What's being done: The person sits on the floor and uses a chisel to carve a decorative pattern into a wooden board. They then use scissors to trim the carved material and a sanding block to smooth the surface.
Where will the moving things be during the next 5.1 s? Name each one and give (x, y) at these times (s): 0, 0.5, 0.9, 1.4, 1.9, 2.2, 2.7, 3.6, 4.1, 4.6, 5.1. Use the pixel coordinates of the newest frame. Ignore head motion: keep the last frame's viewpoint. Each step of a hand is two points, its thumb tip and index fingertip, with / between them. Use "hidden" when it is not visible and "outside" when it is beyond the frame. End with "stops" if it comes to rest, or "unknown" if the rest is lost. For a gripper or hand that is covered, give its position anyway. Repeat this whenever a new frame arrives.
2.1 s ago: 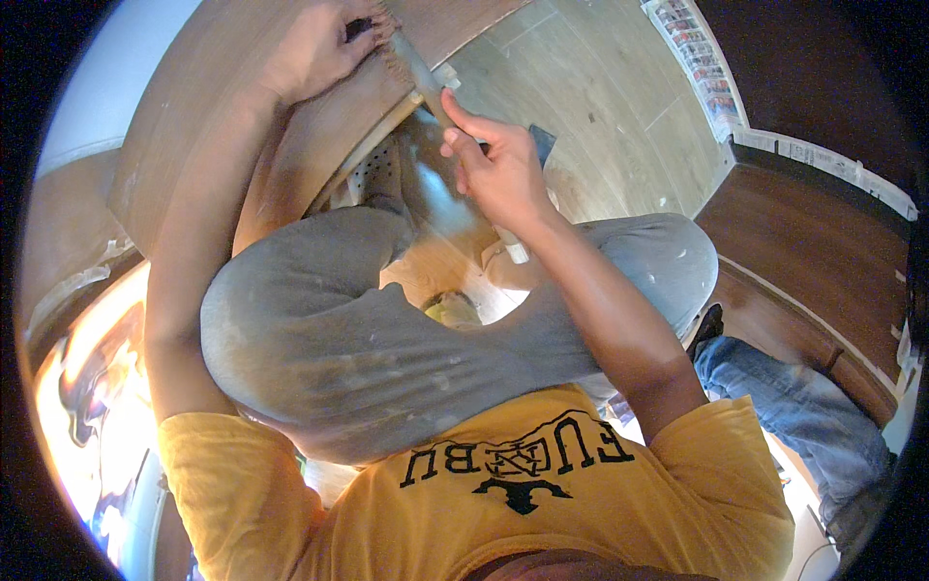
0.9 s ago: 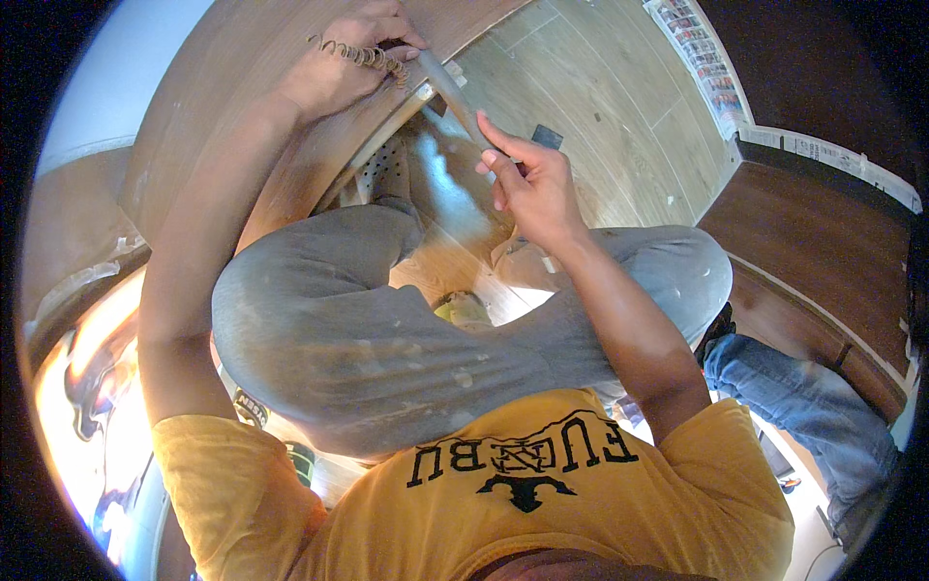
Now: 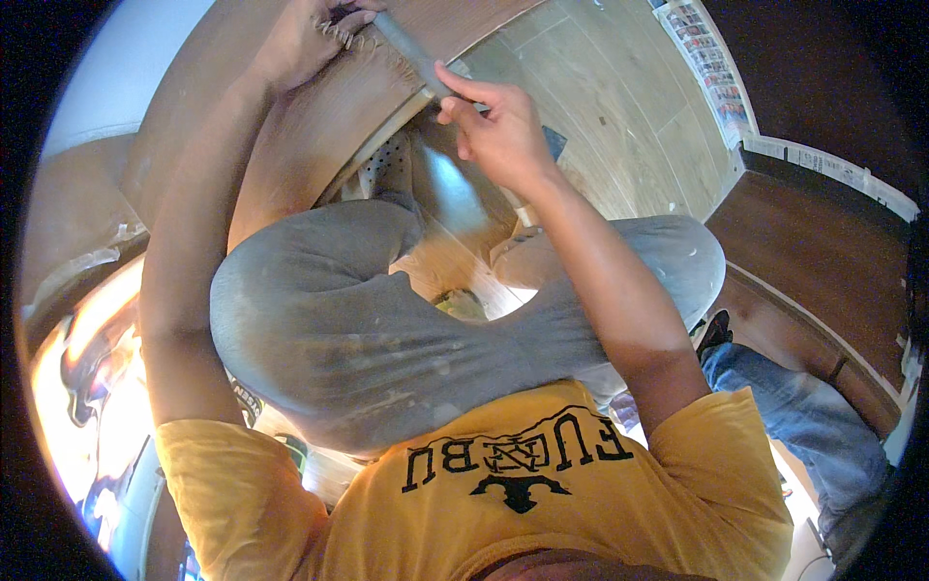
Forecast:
metal file with wooden handle: (447, 99) (478, 142) (454, 130) (467, 131) (461, 148) (430, 116) (454, 152) (427, 130) (454, 171) (414, 121) (450, 169)
left hand: (370, 12)/(377, 9) (393, 61)/(412, 48) (375, 43)/(383, 39) (382, 50)/(392, 42) (388, 62)/(395, 55) (357, 29)/(364, 26) (397, 55)/(399, 46) (367, 39)/(365, 37) (380, 78)/(383, 75) (336, 30)/(336, 32) (380, 78)/(375, 75)
right hand: (455, 105)/(441, 73) (485, 164)/(475, 125) (457, 141)/(445, 105) (472, 145)/(460, 110) (467, 165)/(455, 128) (429, 127)/(421, 92) (457, 169)/(453, 128) (422, 139)/(419, 100) (455, 187)/(450, 145) (408, 129)/(401, 92) (453, 184)/(445, 143)

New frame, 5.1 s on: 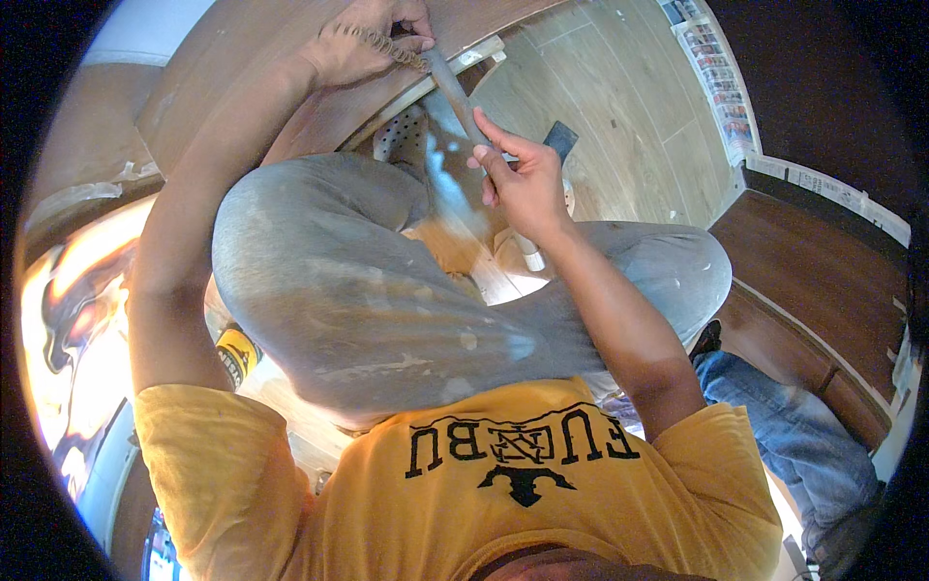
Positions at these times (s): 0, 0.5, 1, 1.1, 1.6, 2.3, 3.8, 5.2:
metal file with wooden handle: (476, 137) (442, 103) (460, 143) (462, 149) (432, 118) (445, 156) (420, 140) (391, 124)
left hand: (421, 41)/(417, 38) (390, 7)/(385, 7) (400, 49)/(399, 44) (406, 55)/(404, 50) (384, 15)/(383, 15) (398, 62)/(398, 56) (367, 51)/(367, 48) (332, 37)/(330, 38)
right hand: (476, 153)/(472, 113) (437, 117)/(435, 82) (458, 157)/(455, 116) (462, 167)/(460, 124) (427, 130)/(426, 93) (448, 173)/(446, 134) (417, 156)/(414, 118) (386, 138)/(381, 100)

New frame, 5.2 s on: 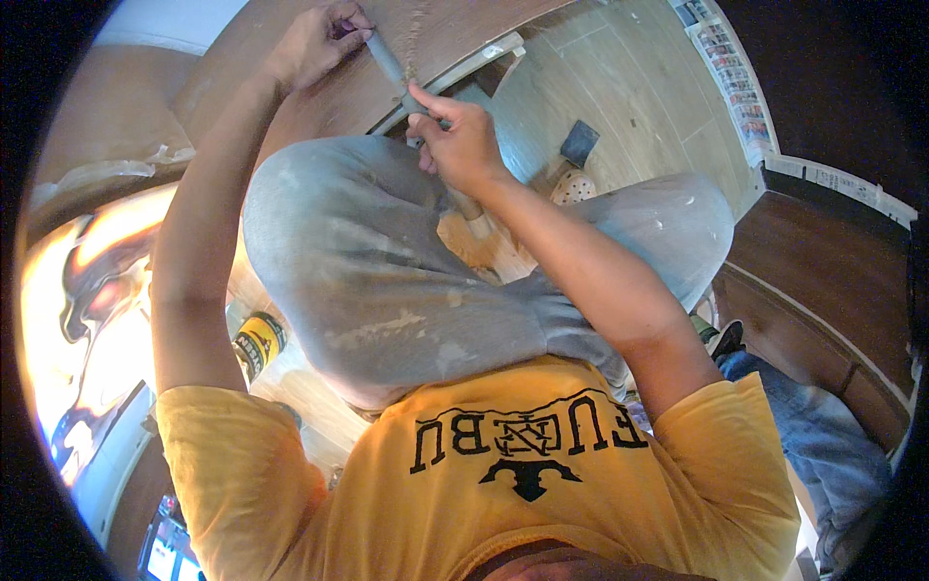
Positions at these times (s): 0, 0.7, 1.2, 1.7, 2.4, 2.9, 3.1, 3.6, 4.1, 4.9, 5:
metal file with wooden handle: (418, 113) (435, 158) (421, 119) (589, 126) (480, 185) (451, 149) (484, 151) (473, 156) (463, 136) (466, 165) (470, 182)
left hand: (362, 34)/(360, 35) (388, 67)/(387, 62) (288, 80)/(277, 65) (256, 183)/(258, 184) (267, 175)/(260, 188) (256, 168)/(259, 159) (255, 158)/(257, 154) (266, 144)/(256, 122) (339, 95)/(335, 86) (335, 111)/(334, 100) (331, 103)/(329, 89)
right hand: (414, 124)/(409, 89) (433, 168)/(427, 133) (418, 132)/(414, 93) (572, 140)/(589, 88) (483, 206)/(484, 155) (440, 169)/(456, 116) (470, 162)/(485, 115) (466, 160)/(475, 119) (458, 145)/(465, 115) (451, 173)/(458, 149) (459, 191)/(468, 155)

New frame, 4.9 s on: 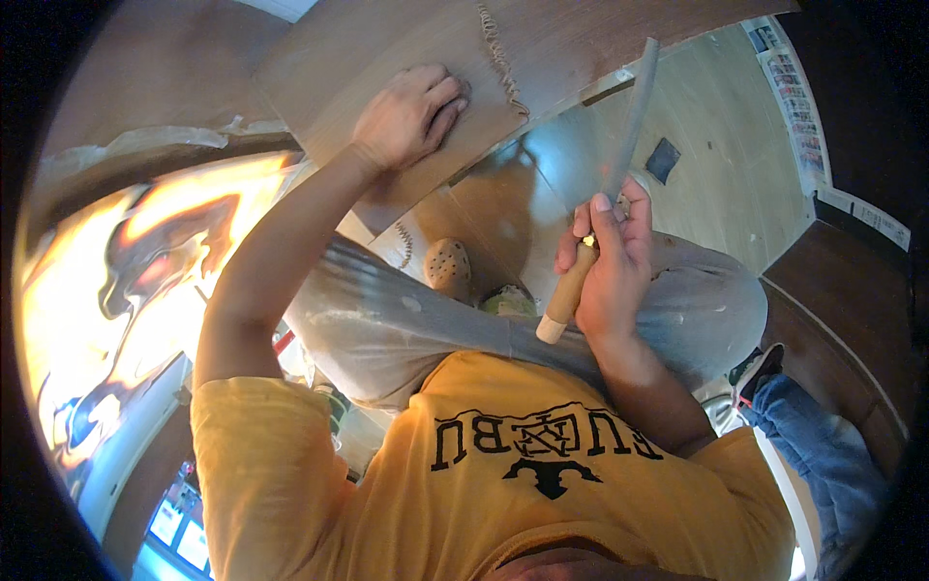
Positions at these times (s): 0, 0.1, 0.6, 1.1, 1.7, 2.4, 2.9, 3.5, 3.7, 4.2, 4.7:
metal file with wooden handle: (611, 189) (623, 209) (697, 244) (590, 211) (656, 247) (558, 197) (553, 193) (542, 140) (550, 154) (544, 168) (535, 161)
left hand: (455, 105)/(454, 92) (451, 96)/(448, 80) (451, 88)/(447, 69) (457, 114)/(466, 96) (458, 95)/(468, 80) (543, 75)/(553, 48) (541, 81)/(534, 77) (521, 30)/(509, 33) (525, 48)/(527, 41) (520, 61)/(528, 60) (499, 51)/(506, 51)
right hand: (601, 196)/(601, 171) (618, 218)/(618, 182) (686, 241)/(679, 201) (611, 227)/(579, 186) (646, 239)/(648, 185) (556, 216)/(568, 175) (550, 211)/(559, 172) (540, 147)/(542, 107) (547, 169)/(550, 128) (540, 192)/(545, 148) (535, 179)/(535, 134)

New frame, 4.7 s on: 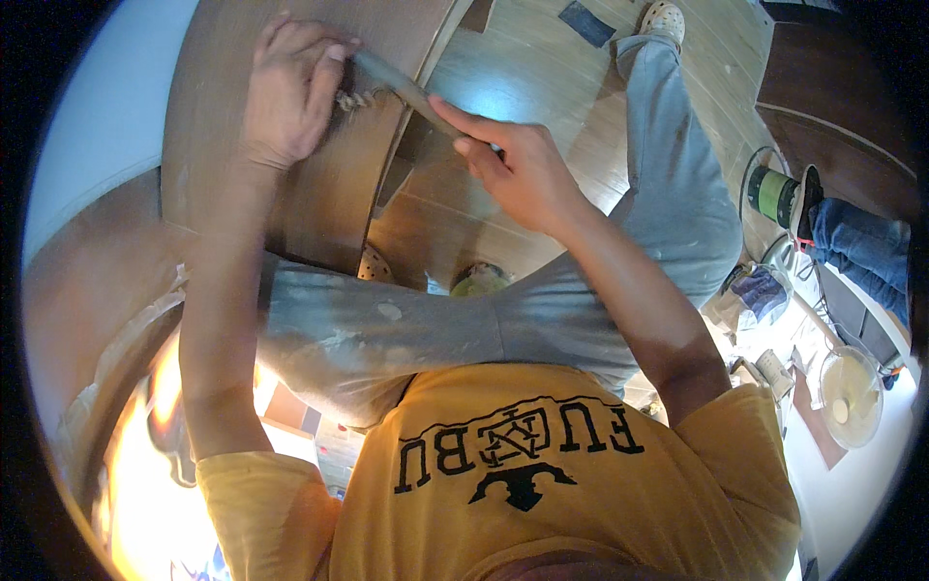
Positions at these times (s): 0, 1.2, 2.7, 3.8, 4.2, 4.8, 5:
metal file with wooden handle: (450, 128) (457, 156) (457, 186) (441, 196) (386, 180) (447, 210) (439, 205)
left hand: (334, 50)/(348, 43) (353, 77)/(358, 74) (347, 126)/(352, 122) (334, 143)/(341, 139) (273, 132)/(278, 131) (339, 160)/(340, 159) (331, 155)/(334, 154)
right hand: (463, 146)/(432, 101) (478, 181)/(446, 136) (481, 218)/(449, 180) (465, 226)/(433, 189) (399, 196)/(362, 165) (470, 236)/(436, 199) (468, 236)/(432, 198)

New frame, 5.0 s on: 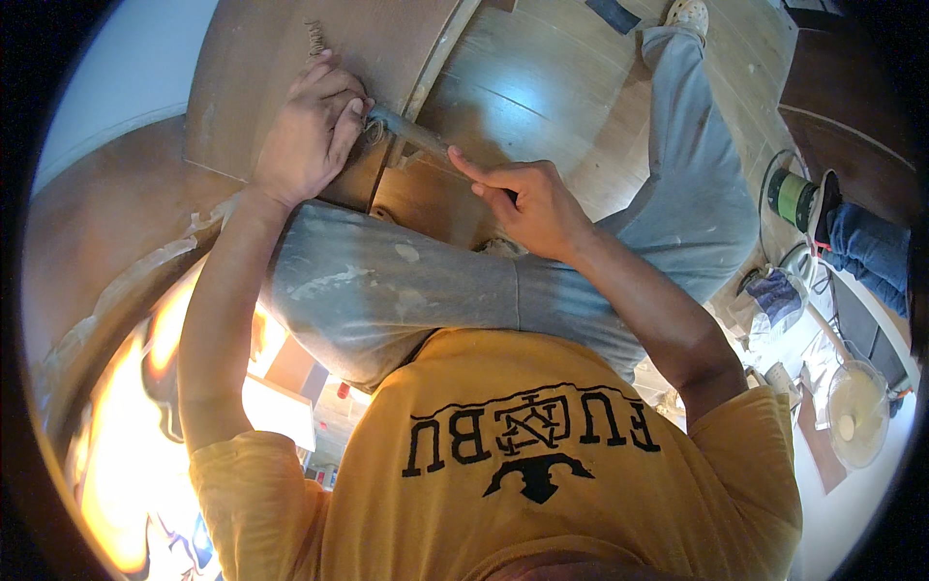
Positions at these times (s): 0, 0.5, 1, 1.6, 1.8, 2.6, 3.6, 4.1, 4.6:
metal file with wooden handle: (457, 157) (406, 155) (460, 174) (393, 166) (421, 168) (394, 183) (431, 194) (405, 186) (390, 184)
left hand: (356, 100)/(358, 102) (296, 106)/(303, 108) (358, 128)/(357, 129) (282, 116)/(288, 120) (311, 132)/(312, 134) (284, 137)/(287, 136) (385, 49)/outside (389, 50)/outside (394, 21)/outside
right hand: (484, 193)/(452, 151) (420, 167)/(383, 137) (492, 201)/(452, 163) (407, 183)/(364, 155) (438, 184)/(399, 157) (411, 200)/(373, 176) (454, 211)/(420, 177) (430, 206)/(390, 172) (414, 201)/(375, 175)

